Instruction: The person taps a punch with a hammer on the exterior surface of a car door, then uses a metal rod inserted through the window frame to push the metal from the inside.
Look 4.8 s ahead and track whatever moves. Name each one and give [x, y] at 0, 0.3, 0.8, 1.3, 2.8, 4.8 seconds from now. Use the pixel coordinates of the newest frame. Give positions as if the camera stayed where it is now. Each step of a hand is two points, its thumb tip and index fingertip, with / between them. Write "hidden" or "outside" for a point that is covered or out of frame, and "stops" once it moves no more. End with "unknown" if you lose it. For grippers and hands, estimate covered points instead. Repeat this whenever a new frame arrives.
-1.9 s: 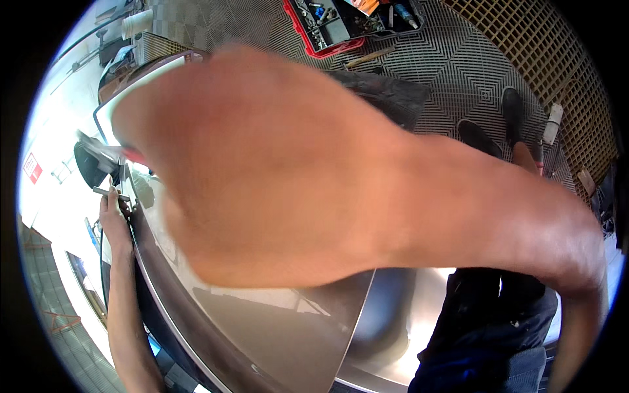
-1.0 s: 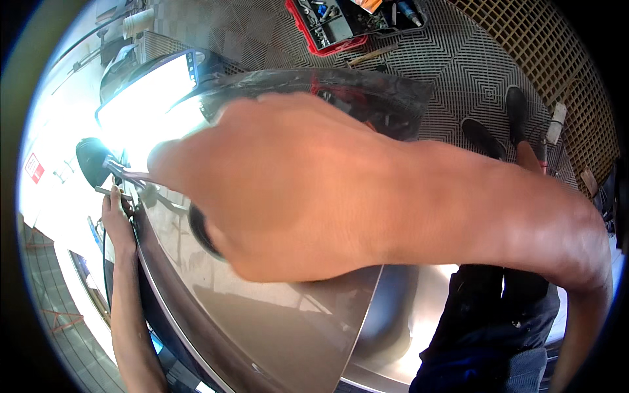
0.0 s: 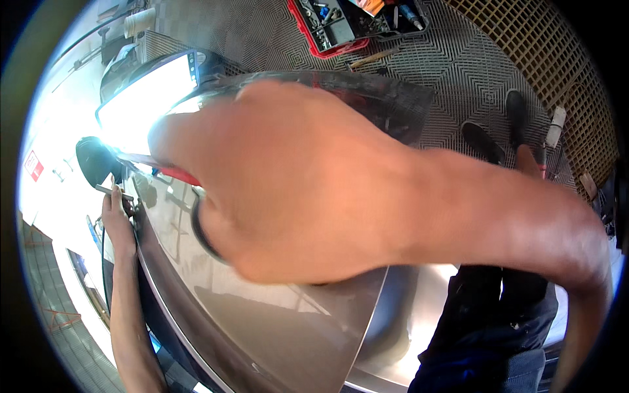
red-handled hammer: [165, 169] [146, 163] [126, 134] [113, 145] [126, 139] [176, 146]
left hand: [114, 188]/[124, 194] [116, 188]/[117, 180] [117, 190]/[116, 182] [117, 190]/[124, 187] [117, 188]/[127, 196] [131, 189]/[133, 186]
right hand: [256, 209]/[241, 175] [212, 185]/[182, 143] [200, 186]/[187, 164] [165, 164]/[147, 133] [173, 161]/[168, 139] [202, 186]/[175, 154]

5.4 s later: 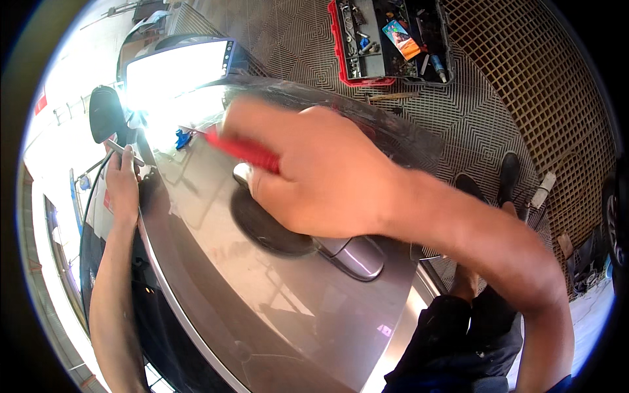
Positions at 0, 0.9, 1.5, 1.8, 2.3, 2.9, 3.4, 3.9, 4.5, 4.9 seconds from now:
red-handled hammer: [214, 139] [228, 161] [238, 159] [243, 158] [210, 71] [224, 64] [221, 104] [345, 45] [515, 200] [515, 213]
slim metal punch: [124, 152] [124, 149] [125, 149] [124, 149] [126, 149] [124, 153] [127, 155] [134, 157] stops
left hand: [127, 150]/[134, 158] [128, 147]/[127, 142] [127, 147]/[128, 145] [128, 147]/[132, 145] [129, 147]/[136, 154] [127, 150]/[134, 158] [129, 151]/[136, 159] [134, 153]/[140, 158] stops
right hand: [260, 169]/[250, 145] [279, 164]/[262, 143] [291, 161]/[272, 140] [299, 178]/[280, 155] [264, 137]/[246, 108] [267, 132]/[247, 85] [271, 147]/[253, 107] [387, 110]/[385, 80] [517, 219]/[519, 216] [521, 231]/[517, 230]

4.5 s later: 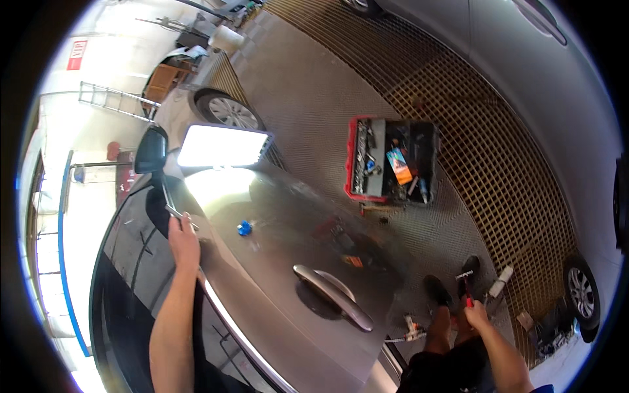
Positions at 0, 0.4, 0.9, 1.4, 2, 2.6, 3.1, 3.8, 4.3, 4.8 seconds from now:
red-handled hammer: [468, 293] [467, 303] [471, 311] [473, 321] [363, 237] [315, 225] [327, 215] [349, 205] [467, 288] [479, 281]
slim metal punch: [181, 217] [176, 212] [164, 206] [157, 201] [170, 204] [174, 207] [177, 209] [180, 212] [165, 209] hidden
left hand: [184, 214]/[186, 220] [179, 209]/[183, 218] [166, 198]/[170, 206] [160, 193]/[163, 204] [174, 201]/[174, 188] [175, 204]/[179, 213] [177, 205]/[181, 214] [180, 206]/[185, 215] [168, 213]/[166, 204] unknown
right hand: [468, 307]/[471, 305] [470, 316]/[468, 315] [468, 324]/[469, 317] [469, 331]/[466, 329] [394, 283]/[391, 266] [352, 259]/[346, 247] [360, 262]/[356, 245] [376, 256]/[373, 240] [459, 292]/[457, 296] [473, 287]/[468, 300]

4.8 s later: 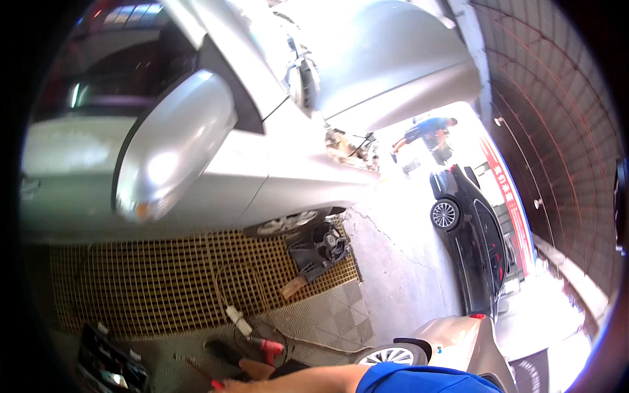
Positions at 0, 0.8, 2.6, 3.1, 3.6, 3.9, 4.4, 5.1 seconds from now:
red-handled hammer: [209, 379] [215, 390] [125, 360] stops
slide hammer puller rod: [88, 259] [88, 259] [88, 259] [91, 261] [96, 263] [101, 257] [94, 269] [116, 361]
right hand: [209, 392]/outside outside [90, 303]/[85, 289] [87, 279]/[86, 272] [95, 282]/[94, 275] [101, 273]/[98, 271] [96, 283]/[90, 284] [112, 380]/[112, 380]

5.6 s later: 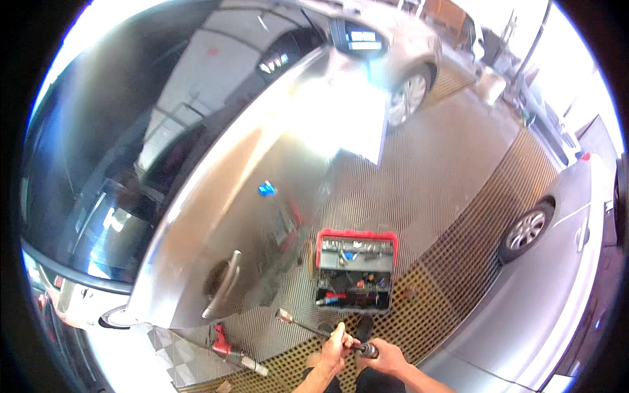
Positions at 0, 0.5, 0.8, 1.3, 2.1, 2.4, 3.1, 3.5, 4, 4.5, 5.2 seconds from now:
slide hammer puller rod: [326, 334] [355, 314] [346, 263] [340, 230] [345, 211] [345, 213] [334, 212] [315, 198] [343, 215] [317, 210] [354, 232]
left hand: [340, 323]/[343, 340] [333, 277]/[338, 279] [315, 214]/[320, 220] [306, 194]/[315, 197] [307, 188]/[316, 191] [300, 187]/[312, 193] [296, 190]/[306, 188] [297, 195]/[303, 191] [293, 192]/[302, 193] [290, 193]/[302, 194] [297, 190]/[307, 191]
right hand: [361, 359]/[368, 347] [380, 345]/[388, 344] [380, 306]/[395, 300] [382, 268]/[396, 266] [396, 233]/[409, 233] [399, 242]/[411, 240] [374, 237]/[387, 239] [294, 210]/[305, 209] [394, 240]/[405, 240] [297, 213]/[309, 211] [292, 216]/[306, 219]

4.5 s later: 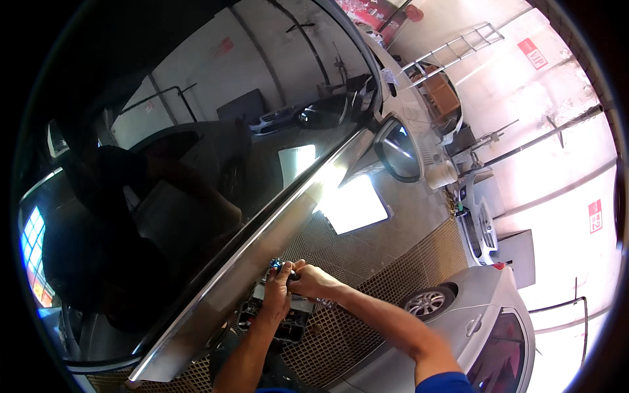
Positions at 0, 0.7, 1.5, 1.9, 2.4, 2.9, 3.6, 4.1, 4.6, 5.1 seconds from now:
slide hammer puller rod: [319, 297] [352, 323] [386, 360] [352, 364] [331, 376] [343, 391] outside outside outside outside
blue glue pull tab: [276, 264] [280, 267] [348, 329] hidden hidden hidden hidden outside hidden hidden
left hand: [287, 264]/[296, 267] [296, 265]/[303, 266] [354, 327]/[357, 328] [309, 326]/[302, 324] [276, 369]/[272, 371] [278, 388]/[275, 389] [286, 375]/[286, 376] [289, 386]/outside outside [296, 392]/outside
right hand: [296, 289]/[299, 284] [291, 290]/[296, 291] [392, 371]/[395, 369] [365, 377]/[370, 374] [357, 376]/[359, 370] [361, 390]/[364, 384] outside/[376, 392] outside outside outside

